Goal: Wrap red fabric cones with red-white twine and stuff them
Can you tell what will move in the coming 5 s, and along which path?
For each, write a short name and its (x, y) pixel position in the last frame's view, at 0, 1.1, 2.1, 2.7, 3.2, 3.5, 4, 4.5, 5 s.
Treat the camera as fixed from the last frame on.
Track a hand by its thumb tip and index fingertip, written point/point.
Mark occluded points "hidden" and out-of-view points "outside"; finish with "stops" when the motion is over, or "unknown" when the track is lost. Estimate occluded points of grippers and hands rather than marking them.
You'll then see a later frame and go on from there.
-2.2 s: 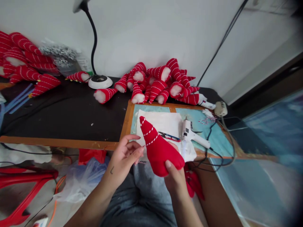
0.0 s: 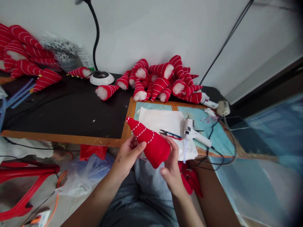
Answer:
stuffed red fabric cone: (151, 144) (157, 143) (151, 144) (155, 142) (150, 140) (152, 139) (155, 142) (152, 137) (157, 139)
red-white twine: (146, 144) (148, 146) (148, 149) (150, 151) (150, 147) (152, 149) (153, 154) (153, 148) (154, 154)
left hand: (148, 140)/(145, 138) (146, 143)/(144, 147) (147, 150)/(148, 140) (150, 149)/(146, 140) (151, 148)/(148, 137) (152, 148)/(150, 138) (153, 152)/(149, 141) (153, 147)/(147, 138) (153, 152)/(149, 144)
right hand: (159, 163)/(166, 137) (167, 146)/(153, 146) (172, 148)/(161, 139) (167, 150)/(154, 143) unknown

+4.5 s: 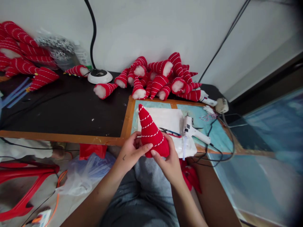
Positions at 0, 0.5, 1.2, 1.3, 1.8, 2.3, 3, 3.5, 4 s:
stuffed red fabric cone: (152, 135) (157, 137) (164, 141) (162, 141) (169, 142) (165, 140) (174, 145) (176, 148) (149, 130)
red-white twine: (153, 146) (154, 152) (156, 158) (153, 154) (150, 152) (149, 149) (154, 156) (154, 155) (134, 153)
left hand: (153, 145)/(147, 137) (154, 150)/(149, 142) (156, 158)/(152, 150) (153, 153)/(149, 149) (149, 151)/(147, 152) (149, 147)/(145, 148) (153, 152)/(143, 155) (155, 149)/(145, 152) (136, 137)/(126, 142)
right hand: (154, 150)/(160, 134) (167, 139)/(153, 139) (163, 149)/(156, 142) (166, 147)/(156, 143) (174, 151)/(163, 140) (168, 147)/(165, 136) (171, 148)/(174, 133) (175, 153)/(175, 133) (155, 130)/(153, 121)

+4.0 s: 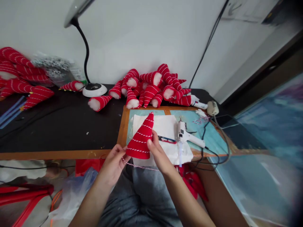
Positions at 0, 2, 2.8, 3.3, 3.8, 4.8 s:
stuffed red fabric cone: (142, 139) (141, 134) (137, 136) (135, 136) (136, 132) (137, 137)
red-white twine: (129, 164) (128, 154) (129, 158) (128, 160) stops
black and red thread snips: (167, 140) (167, 140) (162, 138) (163, 133) (137, 143) (144, 145)
left hand: (129, 147)/(120, 153) (129, 143)/(122, 147) (130, 140)/(122, 146) (129, 141)/(121, 148) (130, 142)/(122, 146) (124, 145)/(125, 145)
right hand: (146, 139)/(146, 130) (147, 123)/(146, 124) (165, 139)/(165, 137) (165, 136)/(166, 134) (134, 143)/(127, 139) (143, 149)/(139, 150)

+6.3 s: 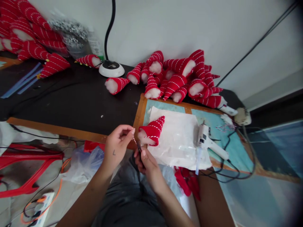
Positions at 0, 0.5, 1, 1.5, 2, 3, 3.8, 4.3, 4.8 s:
stuffed red fabric cone: (153, 131) (153, 131) (153, 131) (156, 130) (159, 132) (164, 161) (165, 155) (169, 151) (174, 147)
red-white twine: (135, 141) (109, 141) (137, 165) (161, 169) stops
black and red thread snips: (139, 146) (183, 139) (183, 137) (199, 146) stops
white hot glue gun: (208, 141) (208, 141) (208, 141) (208, 141) (208, 141) (208, 141) (208, 141) (205, 136) (232, 195)
left hand: (133, 131)/(132, 131) (77, 122)/(77, 122) (107, 167)/(106, 170) (152, 137)/(157, 137) (162, 142)/(166, 144) (184, 150)/(183, 149) (191, 144)/(181, 141) unknown
right hand: (143, 149)/(135, 158) (182, 142)/(181, 138) (175, 144)/(173, 138) (162, 141)/(158, 140) (169, 143)/(165, 141) (186, 148)/(187, 147) (215, 148)/(219, 133) (210, 144)/(207, 137) (220, 187)/(221, 193)

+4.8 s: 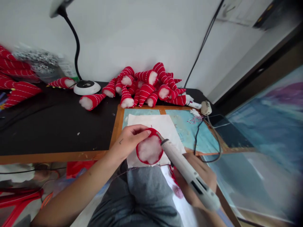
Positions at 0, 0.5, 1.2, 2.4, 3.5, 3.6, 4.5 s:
white hot glue gun: (187, 172) (181, 163) (179, 164) (172, 167) (194, 147) (196, 145) (196, 145)
right hand: (177, 168)/(179, 173) (173, 163)/(176, 172) (171, 163)/(176, 168) (175, 160)/(172, 161) (167, 129)/(161, 127) (159, 132)/(153, 128) (164, 142)/(152, 138)

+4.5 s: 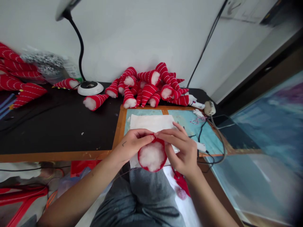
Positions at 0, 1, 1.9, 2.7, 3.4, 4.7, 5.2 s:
stuffed red fabric cone: (152, 153) (155, 155) (149, 155) (132, 138) (110, 129) (96, 133) (94, 134)
white hot glue gun: (199, 146) (199, 146) (199, 146) (199, 146) (184, 138) (162, 177) (163, 178)
left hand: (157, 137)/(156, 138) (158, 138)/(159, 139) (145, 145)/(147, 139) (136, 140)/(134, 126) (123, 130)/(106, 121) (116, 136)/(94, 122) (115, 136)/(92, 122)
right hand: (168, 143)/(155, 139) (159, 137)/(166, 125) (159, 142)/(158, 142) (165, 161)/(163, 163) (192, 146)/(188, 135) (150, 179)/(156, 181) (150, 182)/(157, 185)

